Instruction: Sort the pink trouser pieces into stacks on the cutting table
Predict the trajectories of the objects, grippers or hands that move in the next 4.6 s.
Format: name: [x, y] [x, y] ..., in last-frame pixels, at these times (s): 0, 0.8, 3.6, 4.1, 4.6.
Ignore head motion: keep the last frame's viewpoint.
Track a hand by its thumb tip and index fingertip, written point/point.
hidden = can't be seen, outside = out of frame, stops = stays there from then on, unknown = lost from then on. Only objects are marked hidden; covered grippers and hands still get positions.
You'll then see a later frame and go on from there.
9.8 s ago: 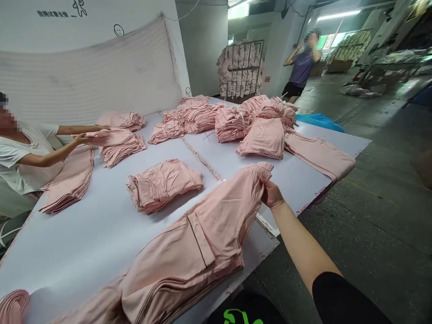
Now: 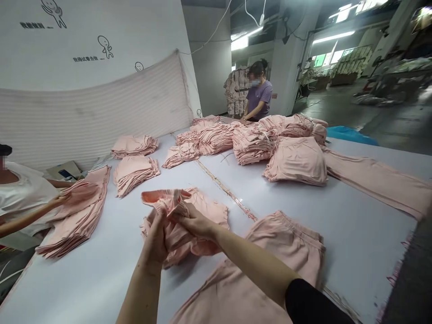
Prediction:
pink trousers with dark cuff piping: [181, 223] outside [246, 306] [249, 319] [244, 322]
right hand: [172, 218]/[169, 209] [307, 309]/[281, 289] [314, 235]/[310, 231] outside outside

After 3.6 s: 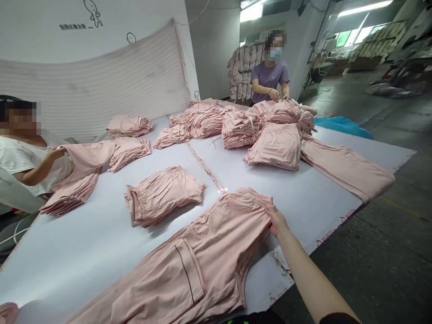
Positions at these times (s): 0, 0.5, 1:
pink trousers with dark cuff piping: [199, 254] [198, 261] [194, 262]
right hand: [264, 207]/[264, 205] [240, 275]/[238, 277] [233, 281]/[238, 285]

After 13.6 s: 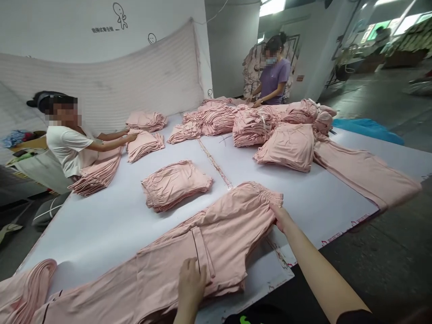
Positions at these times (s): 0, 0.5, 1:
pink trousers with dark cuff piping: [213, 238] [205, 242] [212, 250]
right hand: [267, 202]/[266, 201] [231, 270]/[221, 259] [223, 301]/[213, 281]

